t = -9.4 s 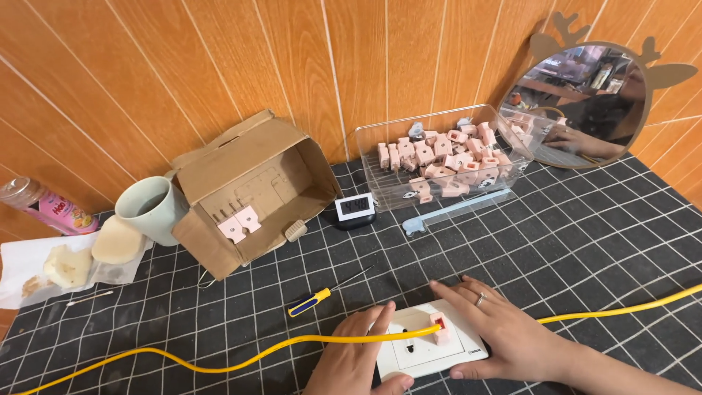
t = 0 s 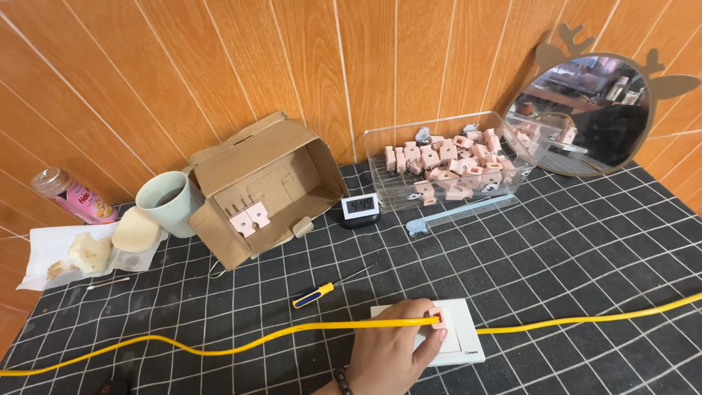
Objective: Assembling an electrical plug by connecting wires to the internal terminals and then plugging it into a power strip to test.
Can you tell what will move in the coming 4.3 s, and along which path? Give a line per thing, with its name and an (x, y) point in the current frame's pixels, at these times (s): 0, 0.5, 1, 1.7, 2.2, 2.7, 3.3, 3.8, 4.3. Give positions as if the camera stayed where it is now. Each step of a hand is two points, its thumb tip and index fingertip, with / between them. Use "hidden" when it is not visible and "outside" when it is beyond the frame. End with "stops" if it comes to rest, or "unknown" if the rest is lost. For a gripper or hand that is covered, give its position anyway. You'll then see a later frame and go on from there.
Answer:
pink plug with yellow cable: (437, 319) (391, 331) (372, 312) (379, 317) (396, 326) (424, 293) (409, 293) (409, 289) (404, 288)
white power strip: (432, 335) (432, 335) (432, 335) (505, 292) (563, 269) stops
left hand: (443, 328)/(432, 312) (391, 340)/(398, 315) (330, 319)/(361, 311) (352, 336)/(359, 325) (369, 350)/(367, 341) (247, 348)/(259, 335) (87, 257)/(76, 271) unknown

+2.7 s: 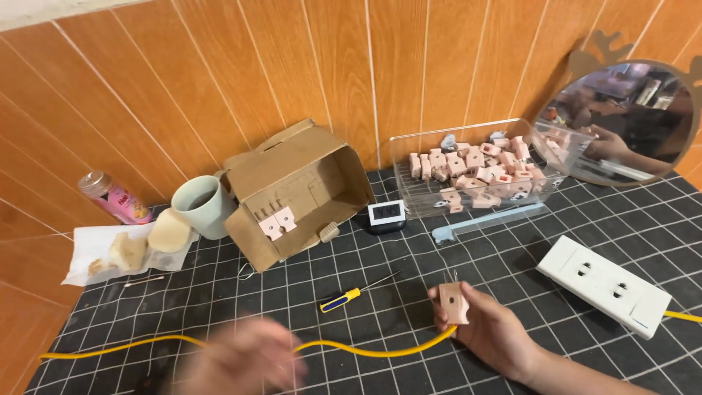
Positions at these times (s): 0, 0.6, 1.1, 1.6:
pink plug with yellow cable: (453, 304) (437, 304) (436, 299) (432, 298)
left hand: (281, 352)/(291, 339) (124, 256)/(113, 269) unknown
right hand: (461, 284)/(427, 296) (450, 295)/(424, 284) (448, 289)/(422, 278) (445, 293)/(419, 281)

